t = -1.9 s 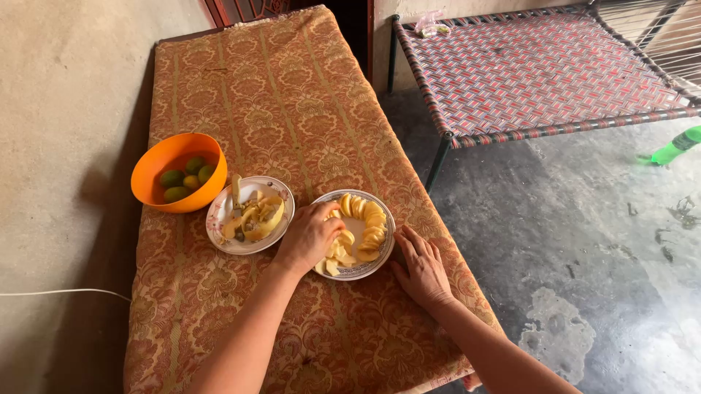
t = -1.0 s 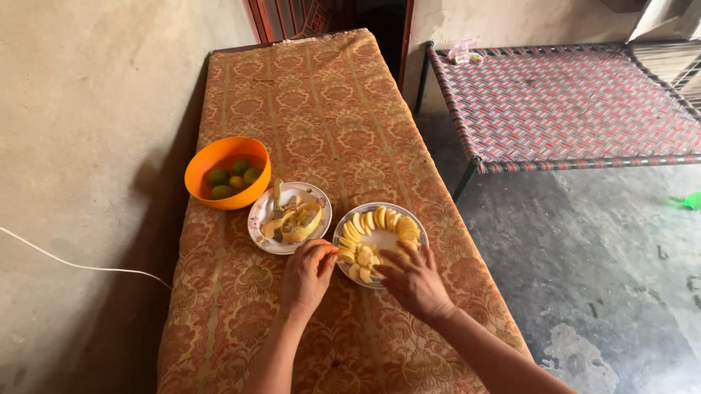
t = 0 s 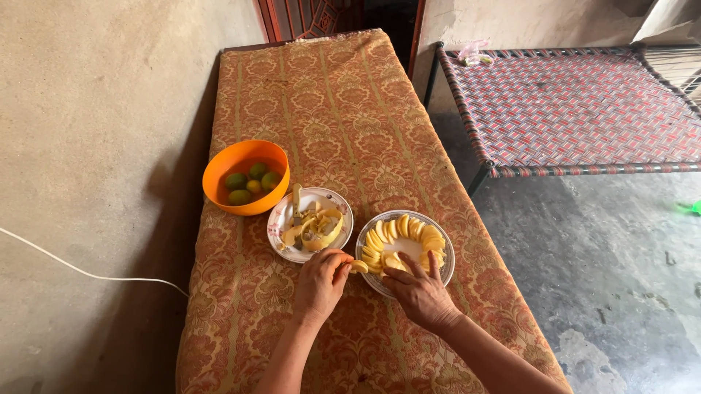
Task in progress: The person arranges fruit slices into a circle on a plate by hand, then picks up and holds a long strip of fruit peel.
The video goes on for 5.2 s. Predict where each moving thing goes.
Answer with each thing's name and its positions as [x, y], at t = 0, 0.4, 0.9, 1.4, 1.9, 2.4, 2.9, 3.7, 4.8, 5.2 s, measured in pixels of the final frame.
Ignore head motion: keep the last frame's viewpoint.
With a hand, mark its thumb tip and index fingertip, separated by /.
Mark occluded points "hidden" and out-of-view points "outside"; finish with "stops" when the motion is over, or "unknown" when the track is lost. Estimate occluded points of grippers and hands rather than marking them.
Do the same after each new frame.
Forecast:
yellow fruit slice: [359, 266] [357, 267] [367, 285] [376, 295] [375, 294] [376, 294] [374, 295] [406, 283] [459, 271] [445, 269]
left hand: [349, 265]/[346, 259] [347, 266]/[344, 260] [359, 279]/[358, 278] [370, 291]/[367, 287] [368, 289]/[367, 285] [369, 289]/[366, 285] [366, 291]/[364, 287] [395, 285]/[397, 278] [399, 263]/[405, 261] [397, 281]/[402, 268]
right hand: [398, 288]/[381, 279] [398, 272]/[390, 263] [406, 283]/[382, 277] [406, 273]/[394, 268] [416, 276]/[398, 283] [396, 285]/[397, 272] [400, 281]/[398, 265] [416, 297]/[414, 277] [468, 278]/[470, 267] [455, 281]/[457, 268]

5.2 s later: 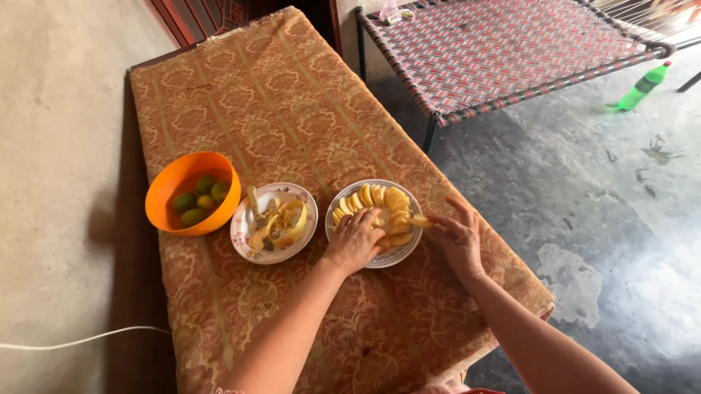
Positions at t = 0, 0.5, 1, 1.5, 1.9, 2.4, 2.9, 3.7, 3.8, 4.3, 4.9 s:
left hand: [379, 248]/[379, 234] [378, 240]/[372, 234] [377, 248]/[371, 232] [376, 249]/[365, 230] [375, 232]/[369, 221] [369, 250]/[359, 247] [373, 245]/[367, 236] [400, 243]/[390, 240] [403, 247]/[394, 240] [400, 231]/[390, 227] [397, 234]/[390, 230]

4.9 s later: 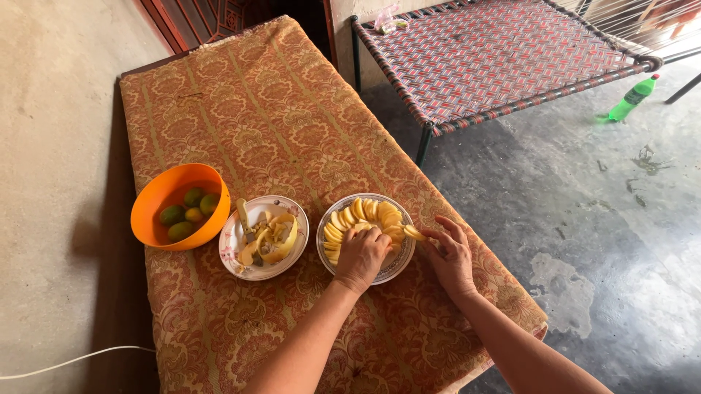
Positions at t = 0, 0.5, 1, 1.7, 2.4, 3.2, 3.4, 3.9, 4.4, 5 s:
yellow fruit slice: [414, 232] [412, 238] [388, 251] [390, 247] [393, 255] stops
left hand: [390, 248]/[383, 243] [379, 246]/[376, 235] [377, 254]/[379, 244] [370, 259]/[377, 242] [380, 259]/[381, 244] [383, 262]/[382, 251] [382, 262]/[381, 253] [387, 261]/[382, 248] [384, 264]/[380, 255] [398, 279]/[387, 254]
right hand: [425, 245]/[424, 230] [422, 245]/[420, 236] [399, 257]/[400, 248] [405, 248]/[406, 240] [409, 230]/[398, 221] [410, 232]/[396, 227] [402, 238]/[396, 228] [399, 240]/[395, 229] [404, 236]/[398, 228] [428, 244]/[428, 217]

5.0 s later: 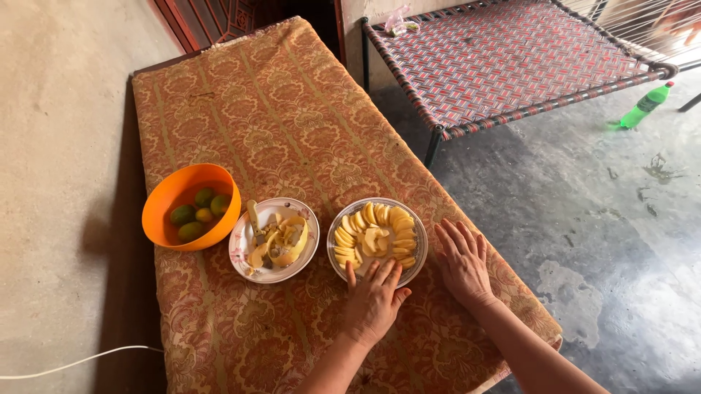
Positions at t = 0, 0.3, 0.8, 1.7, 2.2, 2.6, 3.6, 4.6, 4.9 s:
left hand: [409, 287]/[398, 261] [392, 275]/[385, 253] [367, 289]/[364, 269] [370, 290]/[367, 272] [366, 290]/[365, 271] [366, 290]/[364, 272] [380, 244]/[382, 238] [386, 273]/[389, 248] [381, 269]/[392, 245]
right hand: [439, 252]/[440, 225] [436, 253]/[438, 225] [438, 256]/[438, 227] [440, 258]/[434, 231] [439, 258]/[433, 232] [439, 256]/[436, 232] [439, 256]/[437, 231] [422, 254]/[422, 236] [414, 256]/[415, 238]

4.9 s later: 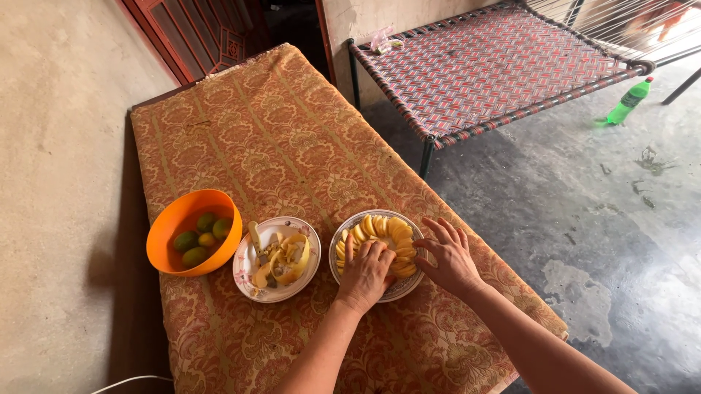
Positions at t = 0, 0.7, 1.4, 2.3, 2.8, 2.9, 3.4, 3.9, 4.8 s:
left hand: [384, 277]/[393, 251] [375, 268]/[389, 248] [378, 268]/[389, 251] [383, 257]/[388, 253] [404, 257]/[392, 253] [404, 258]/[392, 251] [389, 257]/[383, 256] [389, 259]/[386, 254] [375, 262]/[381, 262]
right hand: [415, 261]/[415, 243] [412, 258]/[416, 246] [410, 256]/[418, 253] [410, 278]/[411, 259] [409, 279]/[411, 261] [409, 279]/[410, 262] [407, 274]/[411, 263] [409, 270]/[414, 266] [411, 261]/[412, 253]

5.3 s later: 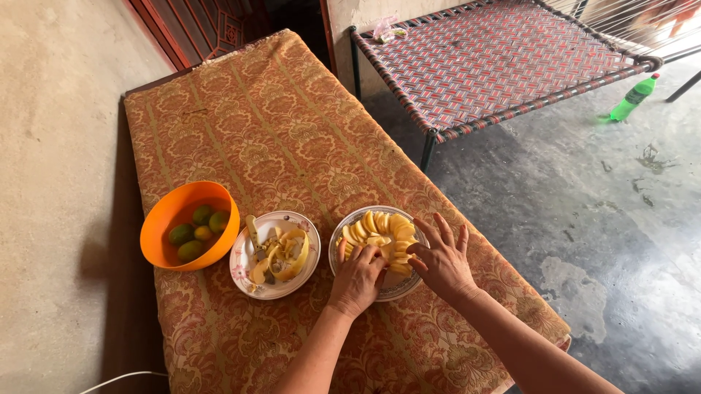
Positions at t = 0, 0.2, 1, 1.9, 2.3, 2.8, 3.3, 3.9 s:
left hand: [375, 269]/[385, 260] [380, 266]/[382, 259] [385, 257]/[386, 257] [392, 259]/[388, 257] [383, 263]/[377, 260] [382, 275]/[377, 276] [382, 267]/[389, 259] [379, 277]/[390, 261]
right hand: [409, 263]/[409, 253] [410, 261]/[410, 252] [407, 260]/[410, 253] [405, 269]/[407, 261] [401, 289]/[402, 272] [404, 272]/[408, 268] [408, 272]/[416, 276] [410, 270]/[417, 270]

